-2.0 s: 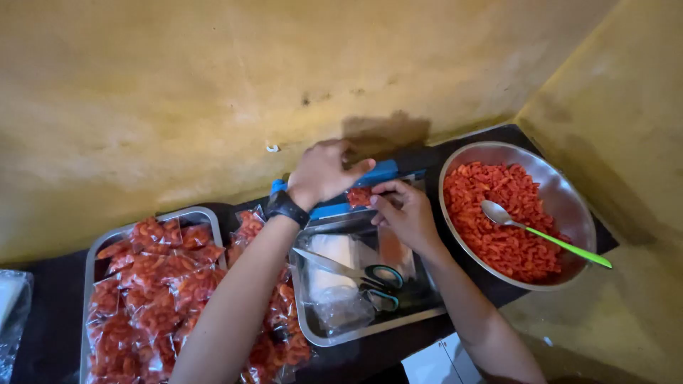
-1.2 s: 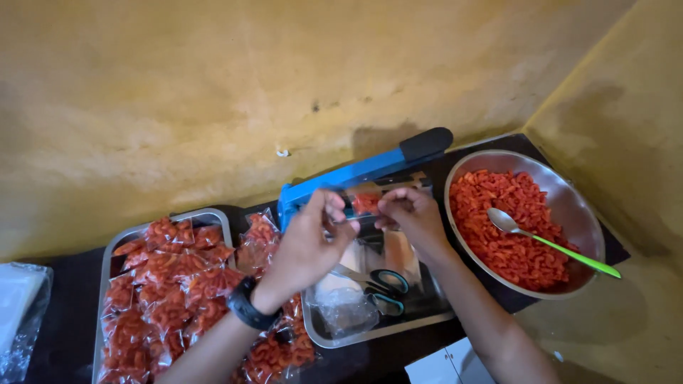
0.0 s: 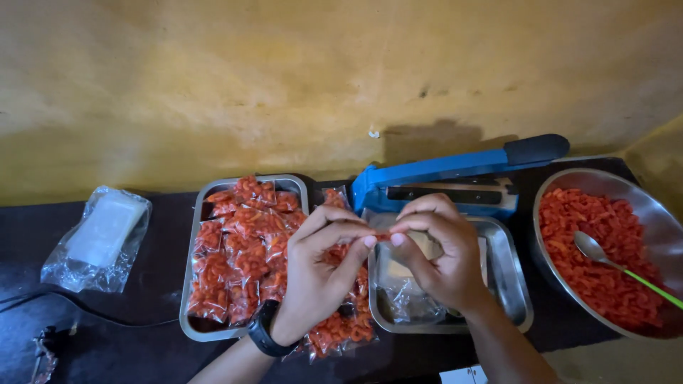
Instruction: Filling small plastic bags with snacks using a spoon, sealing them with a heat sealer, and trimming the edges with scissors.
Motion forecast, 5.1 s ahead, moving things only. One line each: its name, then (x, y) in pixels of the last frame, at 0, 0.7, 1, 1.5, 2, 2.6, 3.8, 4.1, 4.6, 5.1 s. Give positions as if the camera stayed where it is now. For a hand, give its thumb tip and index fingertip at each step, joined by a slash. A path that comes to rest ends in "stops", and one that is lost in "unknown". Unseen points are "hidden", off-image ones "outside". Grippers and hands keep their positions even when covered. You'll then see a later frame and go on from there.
small sealed bag of red snacks: (382, 236) (377, 220) (391, 221) (392, 225) (351, 208) (337, 201) (343, 204) (342, 207) (339, 213) (335, 207)
scissors with black and teal handles: (424, 272) (424, 272) (424, 272) (424, 272) (400, 255) (425, 229) (425, 211) (432, 211) (432, 217) (431, 220)
left hand: (371, 243)/(374, 235) (367, 238)/(345, 213) (378, 223)/(379, 211) (385, 221)/(387, 214) (373, 214)/(373, 209) (368, 213)/(355, 203) (367, 209)/(364, 199) (367, 213)/(365, 207) (367, 211)/(368, 213) (363, 202)/(363, 204)
right hand: (390, 239)/(394, 233) (403, 222)/(409, 221) (413, 228)/(407, 227) (403, 234)/(406, 222) (404, 257)/(409, 246) (413, 235)/(404, 212) (403, 214)/(395, 196) (407, 217)/(401, 198) (402, 221)/(396, 204) (387, 234)/(384, 224)

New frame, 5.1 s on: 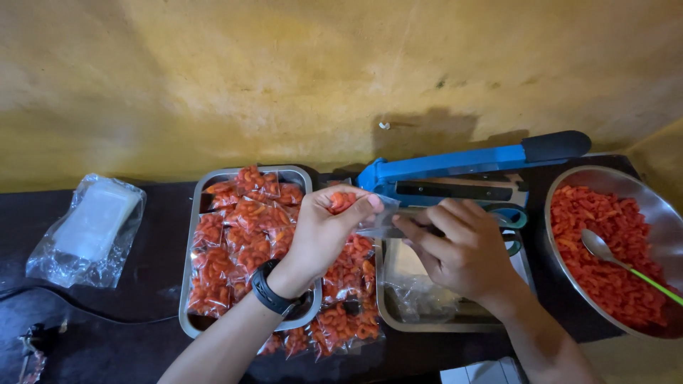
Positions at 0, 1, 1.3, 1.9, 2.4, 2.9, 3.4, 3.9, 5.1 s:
small sealed bag of red snacks: (347, 204) (353, 208) (352, 212) (326, 194) (332, 196) (342, 183) (350, 187) stops
scissors with black and teal handles: (443, 221) (454, 215) (416, 215) (412, 200) (421, 228) (411, 236) stops
left hand: (377, 200)/(376, 202) (380, 203)/(379, 199) (384, 209)/(376, 201) (350, 181)/(347, 189) (344, 174)/(341, 168) (349, 183)/(345, 160) (362, 188)/(349, 171) (365, 192)/(351, 174) (366, 199)/(353, 179)
right hand: (401, 234)/(398, 223) (427, 221)/(418, 206) (401, 222)/(400, 201) (424, 214)/(443, 198) (426, 255)/(426, 238) (434, 271)/(414, 257) (426, 266)/(411, 249) (427, 269)/(414, 252) (419, 274)/(417, 259)

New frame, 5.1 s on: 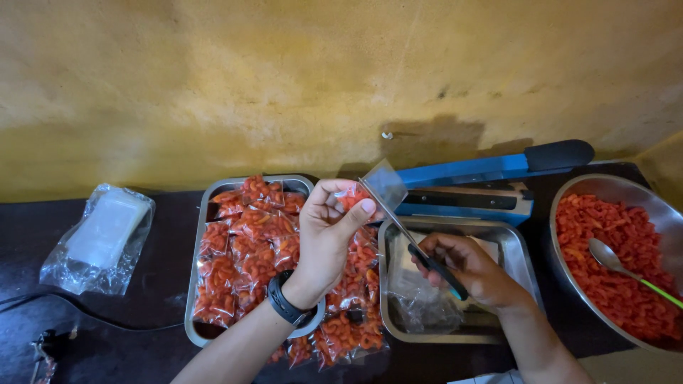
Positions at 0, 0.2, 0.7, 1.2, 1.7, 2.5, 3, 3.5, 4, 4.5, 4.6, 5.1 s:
small sealed bag of red snacks: (356, 197) (356, 197) (363, 202) (385, 219) (403, 222) (398, 257) (303, 262) (247, 246) (240, 243) (240, 232) (239, 231) (264, 253)
scissors with black and teal handles: (415, 244) (415, 244) (418, 247) (442, 260) (451, 264) (445, 304) stops
left hand: (371, 205)/(358, 186) (371, 204)/(358, 186) (379, 210)/(366, 192) (395, 228)/(388, 214) (398, 219)/(398, 203) (401, 256)/(398, 245) (304, 253)/(302, 228) (256, 257)/(251, 234) (316, 267)/(322, 254) (305, 228)/(262, 198) (304, 226)/(264, 206) (391, 286)/(377, 249)
right hand: (425, 280)/(423, 265) (425, 277)/(425, 266) (424, 280)/(426, 270) (454, 288)/(446, 279) (463, 282)/(463, 261) (410, 237)/(408, 232) (332, 229)/(333, 222) (278, 235)/(277, 225) (406, 254)/(401, 244) (405, 265)/(397, 255) (400, 261)/(393, 250) (433, 289)/(430, 280)

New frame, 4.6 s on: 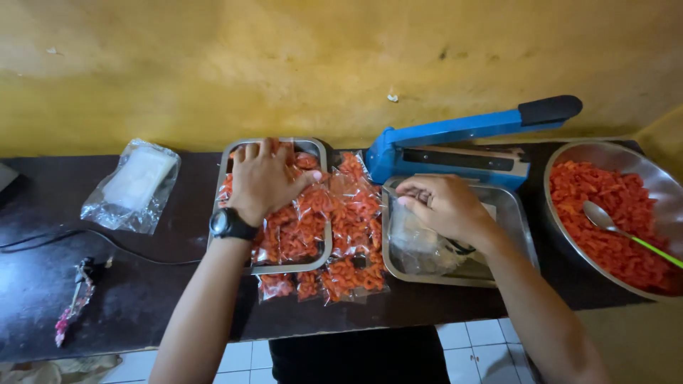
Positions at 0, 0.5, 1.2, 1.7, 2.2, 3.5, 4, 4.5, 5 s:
small sealed bag of red snacks: (263, 179) (284, 201) (284, 201) (284, 201) (284, 201) (284, 201) (284, 201) hidden hidden
scissors with black and teal handles: (447, 236) (447, 236) (455, 234) (459, 252) (451, 248) stops
small clear plastic bag: hidden hidden hidden hidden (505, 237) (594, 235) (631, 224) outside (654, 186)
left hand: (321, 175)/(284, 160) (397, 222)/(385, 192) (469, 261)/(485, 236) (442, 251)/(468, 249) (445, 258)/(457, 241) (593, 247)/(590, 220) (652, 242)/(631, 228) outside (649, 187)/(655, 180)
right hand: (405, 206)/(399, 196) (434, 233)/(432, 226) (492, 269)/(495, 236) (503, 262)/(492, 257) (519, 243)/(518, 236) (607, 243)/(611, 237) (642, 254)/(640, 245) outside (671, 259)/(672, 258)

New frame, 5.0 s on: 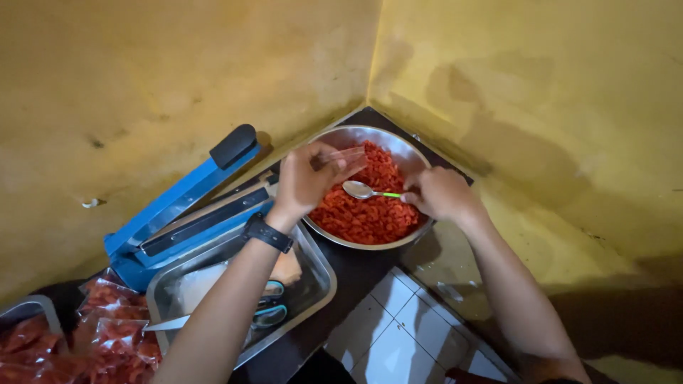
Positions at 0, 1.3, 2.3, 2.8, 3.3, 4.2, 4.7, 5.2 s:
small clear plastic bag: (344, 163) (344, 183) (354, 178) (356, 179) (348, 172) (351, 174) (345, 173) (337, 169)
metal spoon with green handle: (391, 195) (424, 170) (406, 158) (408, 153) (423, 141) (412, 158) (413, 159) (389, 194)
left hand: (341, 166)/(342, 158) (336, 176)/(340, 179) (348, 196)/(350, 179) (355, 195)/(355, 178) (348, 190)/(356, 174) (357, 185)/(357, 167) (336, 155)/(347, 164) (328, 152)/(343, 155)
right hand: (405, 199)/(408, 194) (439, 177)/(439, 172) (422, 165)/(426, 158) (423, 154)/(425, 149) (438, 144)/(445, 138) (424, 161)/(437, 159) (423, 167)/(431, 165) (398, 200)/(405, 196)

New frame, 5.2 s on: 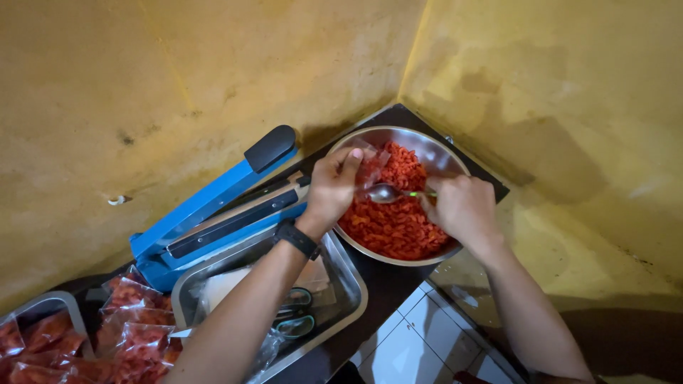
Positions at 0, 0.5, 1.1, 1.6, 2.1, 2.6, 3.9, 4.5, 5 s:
small clear plastic bag: (369, 169) (364, 167) (359, 163) (364, 171) (377, 179) (380, 181) (368, 167) (370, 169) (372, 172)
metal spoon with green handle: (414, 193) (411, 195) (403, 194) (419, 196) (451, 154) (444, 157) (415, 191) (412, 190) (442, 156)
left hand: (361, 150)/(376, 153) (359, 150)/(365, 151) (355, 149)/(359, 149) (358, 160)/(362, 158) (372, 167)/(376, 165) (373, 167)/(377, 165) (361, 157)/(359, 151) (365, 158)/(363, 153) (367, 161)/(366, 154)
right hand: (426, 201)/(432, 197) (423, 200)/(428, 196) (423, 199)/(431, 197) (435, 202)/(440, 195) (472, 160)/(482, 151) (463, 161)/(472, 155) (431, 197)/(435, 190) (426, 193)/(432, 187) (458, 164)/(464, 159)

